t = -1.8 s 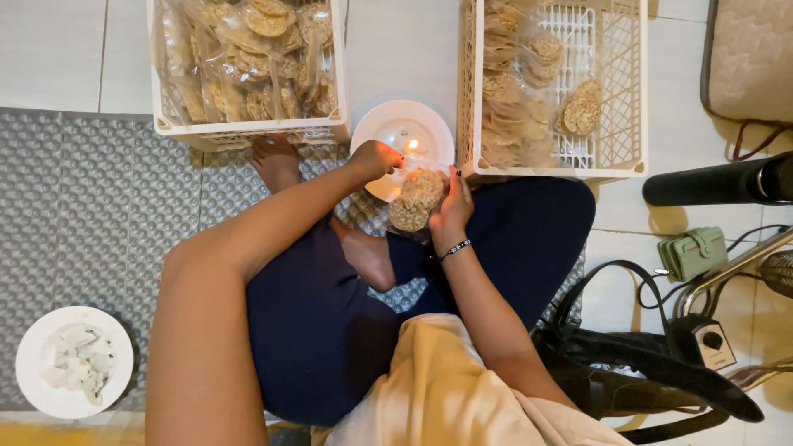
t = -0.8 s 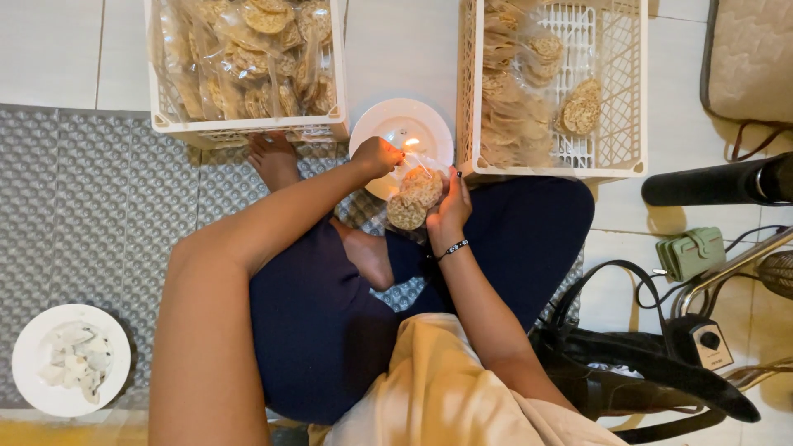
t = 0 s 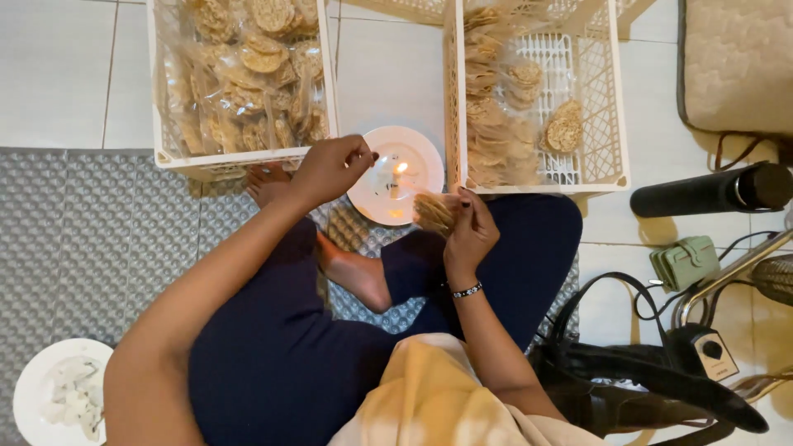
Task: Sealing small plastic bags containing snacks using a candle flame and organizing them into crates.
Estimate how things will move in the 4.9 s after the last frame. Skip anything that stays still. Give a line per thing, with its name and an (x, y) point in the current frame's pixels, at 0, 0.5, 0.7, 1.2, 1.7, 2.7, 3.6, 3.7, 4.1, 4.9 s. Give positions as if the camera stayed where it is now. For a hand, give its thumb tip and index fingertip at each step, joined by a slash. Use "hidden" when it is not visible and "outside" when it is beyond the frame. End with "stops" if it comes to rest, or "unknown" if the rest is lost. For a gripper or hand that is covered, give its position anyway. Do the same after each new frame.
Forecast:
clear plastic bag of round crackers: (435, 212) (490, 231) (491, 236) (488, 246) (483, 246) (479, 250) (489, 261) (488, 259) (488, 263) (472, 258)
left hand: (366, 158)/(364, 164) (449, 234)/(475, 177) (464, 244)/(486, 186) (475, 293)/(472, 177) (471, 292)/(483, 187) (484, 285)/(499, 203) (471, 254)/(491, 207) (481, 254)/(499, 198) (487, 254)/(489, 206) (473, 253)/(438, 223)
right hand: (464, 198)/(461, 189) (570, 252)/(560, 224) (584, 264)/(568, 232) (584, 272)/(571, 247) (573, 274)/(562, 245) (557, 269)/(544, 243) (532, 263)/(517, 241) (532, 262)/(516, 240) (522, 264)/(507, 244) (531, 257)/(516, 238)

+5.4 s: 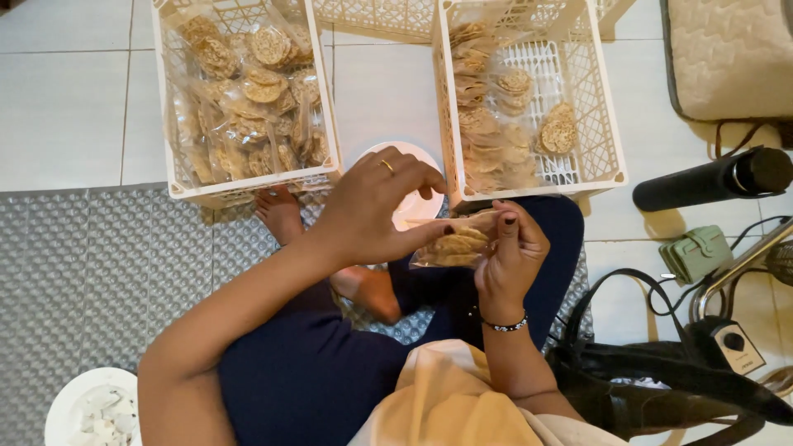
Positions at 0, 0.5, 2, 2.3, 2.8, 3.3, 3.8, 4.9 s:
clear plastic bag of round crackers: (454, 243) (454, 241) (420, 237) (420, 228) (416, 222) (413, 218) stops
left hand: (451, 226)/(441, 189) (452, 222)/(423, 215) (398, 209)/(397, 209) (398, 202)/(400, 206) (393, 201)/(392, 209) (391, 195)/(392, 205) (393, 201)/(391, 207) (382, 196)/(385, 201)
right hand: (509, 216)/(496, 208) (501, 217)/(484, 210) (439, 194)/(435, 197) (438, 185)/(433, 189) (432, 178)/(428, 182) stops

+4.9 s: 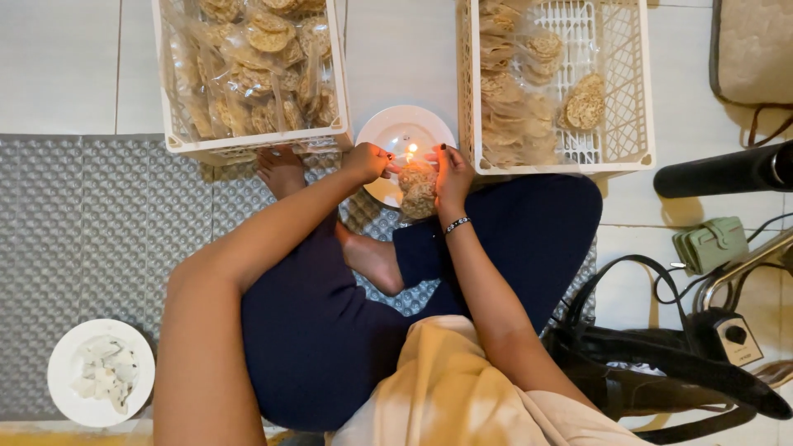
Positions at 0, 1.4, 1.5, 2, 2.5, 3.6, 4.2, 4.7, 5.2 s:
clear plastic bag of round crackers: (416, 187) (412, 194) (412, 196) (411, 199) (495, 206) (536, 273) (533, 272) (522, 269) (516, 263)
left hand: (391, 161)/(393, 166) (381, 185)/(375, 175) (383, 185)/(374, 175) (390, 176)/(383, 179) (465, 167)/(465, 139) (528, 284)/(527, 267) (499, 270)/(526, 244) (509, 269)/(520, 227) (515, 287)/(525, 249)
right hand: (444, 146)/(438, 147) (438, 149)/(431, 155) (437, 150)/(430, 156) (436, 156)/(431, 159) (560, 183)/(539, 189) (612, 282)/(594, 269) (607, 275)/(591, 263) (605, 267)/(585, 256) (581, 264)/(564, 254)

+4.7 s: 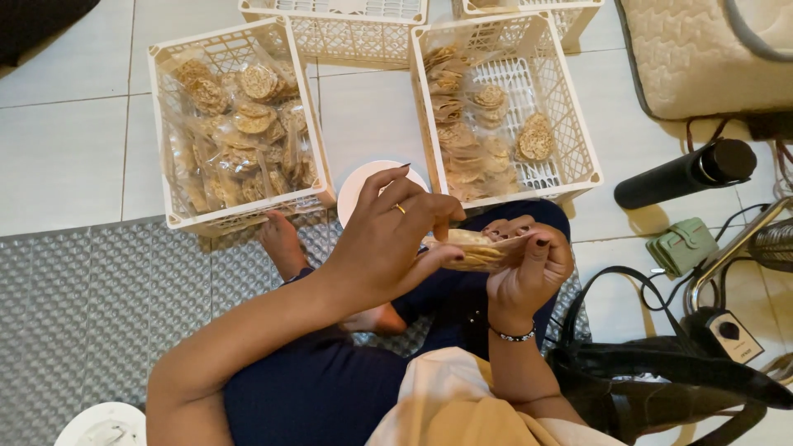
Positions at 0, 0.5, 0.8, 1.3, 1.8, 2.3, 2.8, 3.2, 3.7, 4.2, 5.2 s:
clear plastic bag of round crackers: (472, 250) (467, 247) (474, 251) (465, 256) (446, 259) (426, 256) (427, 266) (433, 250) (433, 254) (437, 255) (430, 259)
left hand: (458, 248)/(456, 210) (467, 264)/(467, 229) (464, 245)/(477, 226) (461, 243)/(453, 233) (457, 235)/(472, 213) (425, 233)/(436, 219) (429, 242)/(431, 229) (424, 251)/(436, 233) (425, 254)/(433, 241) (429, 252)/(428, 246) (412, 260)/(383, 265)
right hand: (541, 239)/(525, 236) (521, 241)/(509, 238) (511, 245)/(498, 241) (494, 244)/(481, 240) (480, 223)/(468, 230) (457, 219)/(443, 230) (445, 234)/(443, 242) (433, 250)/(424, 226) (436, 244)/(438, 250) (456, 245)/(453, 246) (459, 231)/(459, 237)

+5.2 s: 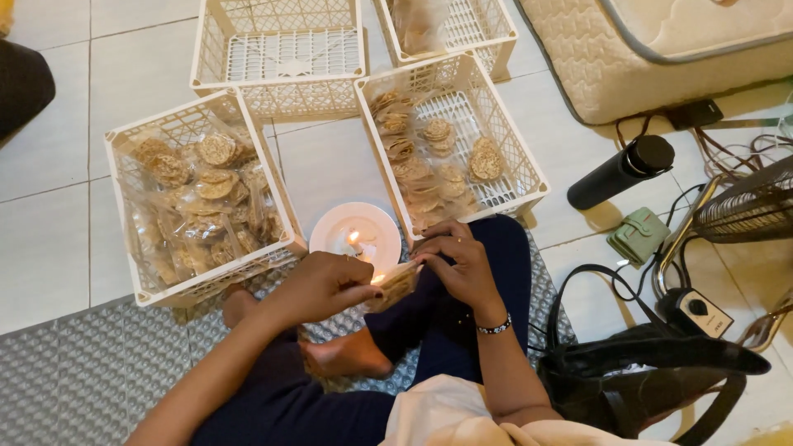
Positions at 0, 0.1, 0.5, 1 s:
clear plastic bag of round crackers: (393, 285) (367, 279) (149, 169) (154, 162)
left hand: (376, 289)/(349, 298) (356, 263)/(344, 278) (186, 213)/(197, 216) (251, 228)/(254, 222)
right hand: (414, 255)/(417, 260) (431, 234)/(427, 238) (483, 216)/(485, 214) (455, 179)/(455, 176)

